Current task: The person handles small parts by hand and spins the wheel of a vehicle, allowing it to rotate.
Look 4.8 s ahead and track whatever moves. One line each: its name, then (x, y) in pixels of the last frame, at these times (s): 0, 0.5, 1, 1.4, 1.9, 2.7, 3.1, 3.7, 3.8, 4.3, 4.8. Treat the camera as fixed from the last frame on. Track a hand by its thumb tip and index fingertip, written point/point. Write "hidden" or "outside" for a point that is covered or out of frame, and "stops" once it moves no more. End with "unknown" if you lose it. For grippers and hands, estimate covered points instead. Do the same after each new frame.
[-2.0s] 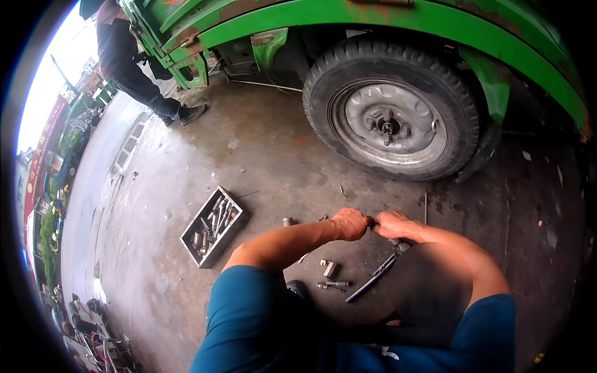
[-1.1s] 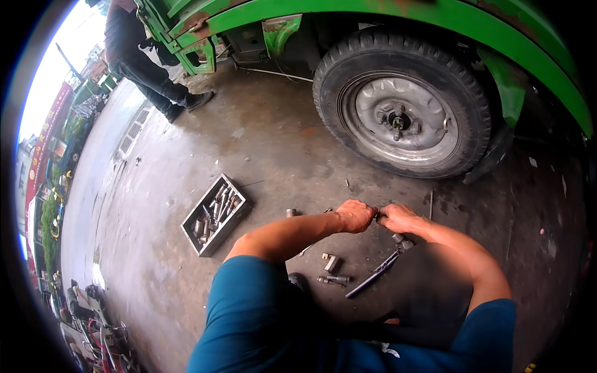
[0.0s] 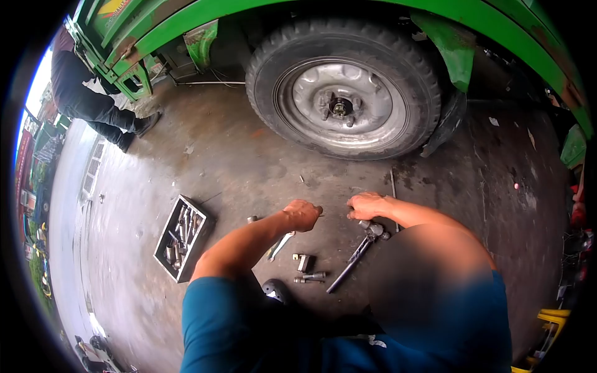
black rubber mud flap: (447, 124) (447, 124) (447, 124) (450, 123) (473, 118) (471, 120) (470, 121) (469, 119) (469, 119) (464, 121) (464, 120)
thin metal cotter pin: (321, 214) (319, 222) (316, 224) (314, 225) (318, 226) hidden hidden hidden hidden hidden hidden
left hand: (308, 218)/(314, 215) (307, 222)/(311, 219) (302, 223)/(307, 222) (303, 224)/(306, 223) (308, 225)/(310, 224) (303, 225)/(305, 224) (303, 226)/(305, 225) (307, 224)/(311, 221) (305, 225)/(309, 223) stops
right hand: (350, 217)/(352, 209) (346, 221)/(348, 214) (384, 171)/(398, 179) (446, 143)/(454, 145) (488, 150)/(492, 145) unknown

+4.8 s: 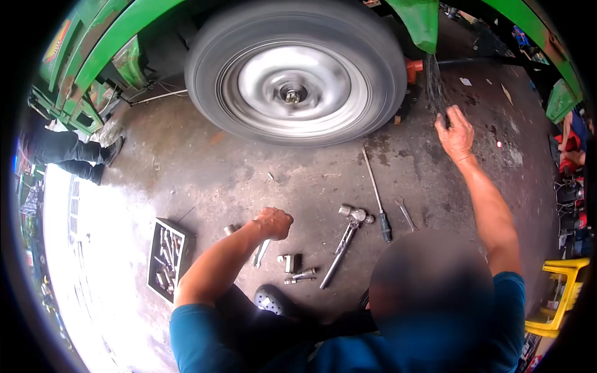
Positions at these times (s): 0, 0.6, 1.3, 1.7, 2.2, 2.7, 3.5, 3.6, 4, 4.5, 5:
right hand: (441, 116)/(447, 112) (438, 115)/(445, 110) (436, 115)/(443, 109) (435, 115)/(441, 110) (433, 114)/(439, 108) (430, 113)/(437, 109) (427, 114)/(435, 110) (427, 114)/(435, 110) (428, 113)/(435, 109) (429, 114)/(436, 105) (430, 114)/(439, 104)

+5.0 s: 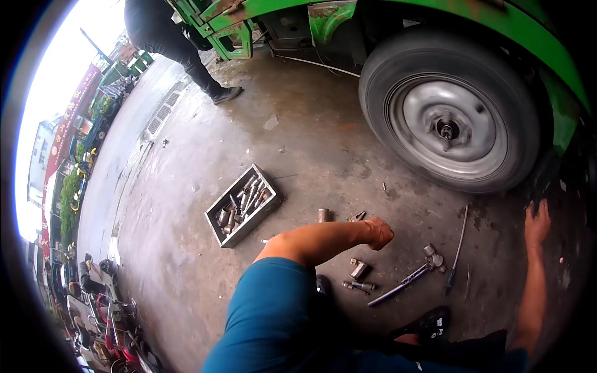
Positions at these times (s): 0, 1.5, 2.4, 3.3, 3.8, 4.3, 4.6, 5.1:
right hand: (533, 203)/(542, 198) (528, 201)/(536, 200) (488, 242)/(495, 237) (498, 244)/(503, 237) (487, 235)/(494, 230) (486, 238)/(490, 240) (486, 239)/(492, 231) (486, 239)/(491, 231)

